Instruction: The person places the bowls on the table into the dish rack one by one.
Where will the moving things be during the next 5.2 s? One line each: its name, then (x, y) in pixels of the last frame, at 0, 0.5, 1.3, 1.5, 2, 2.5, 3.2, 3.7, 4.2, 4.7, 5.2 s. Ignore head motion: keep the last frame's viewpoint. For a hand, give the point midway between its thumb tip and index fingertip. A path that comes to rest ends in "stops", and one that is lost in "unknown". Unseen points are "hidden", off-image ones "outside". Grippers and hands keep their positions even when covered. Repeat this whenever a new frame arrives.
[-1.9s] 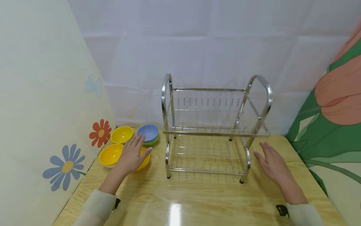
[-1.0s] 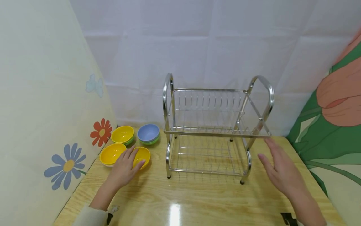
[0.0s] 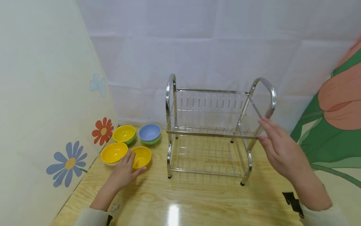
yellow plastic bowl: (142, 157) (142, 157) (146, 156) (147, 156) (148, 155) (149, 155) (144, 155) (147, 157) (153, 161) (163, 166) (174, 169)
left hand: (140, 161) (141, 162) (145, 160) (145, 159) (147, 156) (147, 157) (143, 157) (147, 159) (153, 162) (164, 168) (175, 171)

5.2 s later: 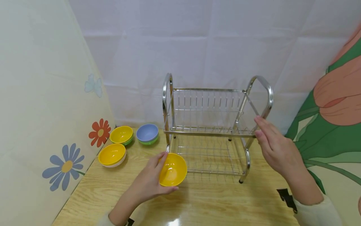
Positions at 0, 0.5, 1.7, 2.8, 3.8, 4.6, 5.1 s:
yellow plastic bowl: (172, 169) (180, 169) (194, 170) (203, 169) (205, 170) (206, 168) (204, 166)
left hand: (173, 171) (181, 171) (196, 172) (205, 172) (207, 173) (200, 171) (182, 167)
right hand: (260, 125) (261, 125) (235, 156) (215, 159) (213, 158) (213, 155) (210, 151)

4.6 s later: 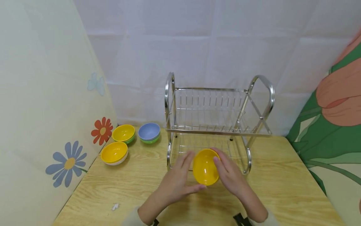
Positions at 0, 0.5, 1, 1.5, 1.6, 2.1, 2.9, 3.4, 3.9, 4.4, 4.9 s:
yellow plastic bowl: (206, 167) (205, 164) (201, 161) (197, 160) (196, 159) (192, 157) (188, 155) (188, 155) stops
left hand: (201, 170) (183, 165) (165, 155) (155, 144) (154, 141) (154, 135) (155, 131) (155, 129) (154, 129) (153, 130) (151, 133)
right hand: (214, 154) (211, 150) (203, 147) (195, 145) (194, 144) (190, 142) (186, 144) stops

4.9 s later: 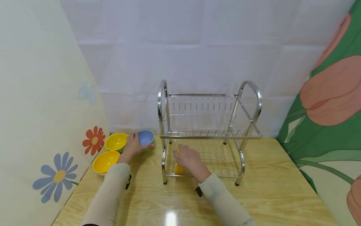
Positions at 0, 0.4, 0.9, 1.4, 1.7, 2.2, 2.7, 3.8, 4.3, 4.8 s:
yellow plastic bowl: (180, 161) (182, 161) (183, 159) (183, 160) (183, 161) (183, 160) (184, 160) (185, 161) (185, 153) (185, 153)
blue plastic bowl: (144, 138) (144, 138) (145, 137) (144, 137) (144, 136) (144, 135) (145, 137) (151, 153) (161, 158) (171, 163)
left hand: (144, 140) (144, 140) (143, 139) (143, 139) (143, 137) (142, 136) (143, 139) (150, 154) (160, 160) (170, 165)
right hand: (178, 149) (178, 150) (178, 150) (178, 150) (178, 150) (177, 150) (178, 150) (178, 146) (184, 146) (191, 148)

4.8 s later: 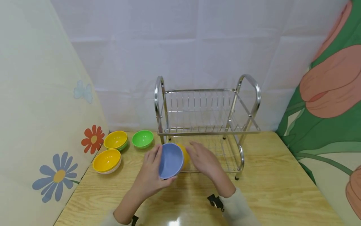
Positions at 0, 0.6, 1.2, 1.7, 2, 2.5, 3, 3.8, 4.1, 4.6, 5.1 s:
blue plastic bowl: (170, 161) (177, 163) (184, 165) (189, 166) (191, 166) (194, 167) (195, 167) (201, 161) (202, 159) (203, 157) (200, 156)
left hand: (170, 162) (178, 165) (184, 167) (189, 168) (192, 168) (195, 169) (197, 170) (187, 168) (179, 165) (168, 162) (157, 155)
right hand: (189, 145) (195, 146) (199, 148) (200, 153) (200, 154) (204, 155) (205, 154) (208, 147) (208, 144) (207, 143) (201, 142)

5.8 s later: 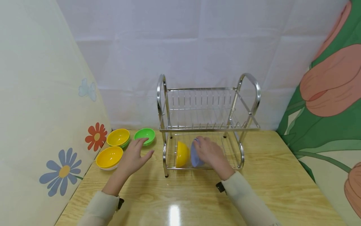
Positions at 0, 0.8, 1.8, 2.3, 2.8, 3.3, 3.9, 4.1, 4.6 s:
blue plastic bowl: (197, 153) (193, 155) (188, 156) stops
left hand: (151, 146) (150, 142) (148, 140) (149, 138) (148, 137) (146, 136) stops
right hand: (197, 139) (191, 141) (184, 144) (185, 140) (185, 140) (193, 140) (199, 141) (200, 142) (202, 143)

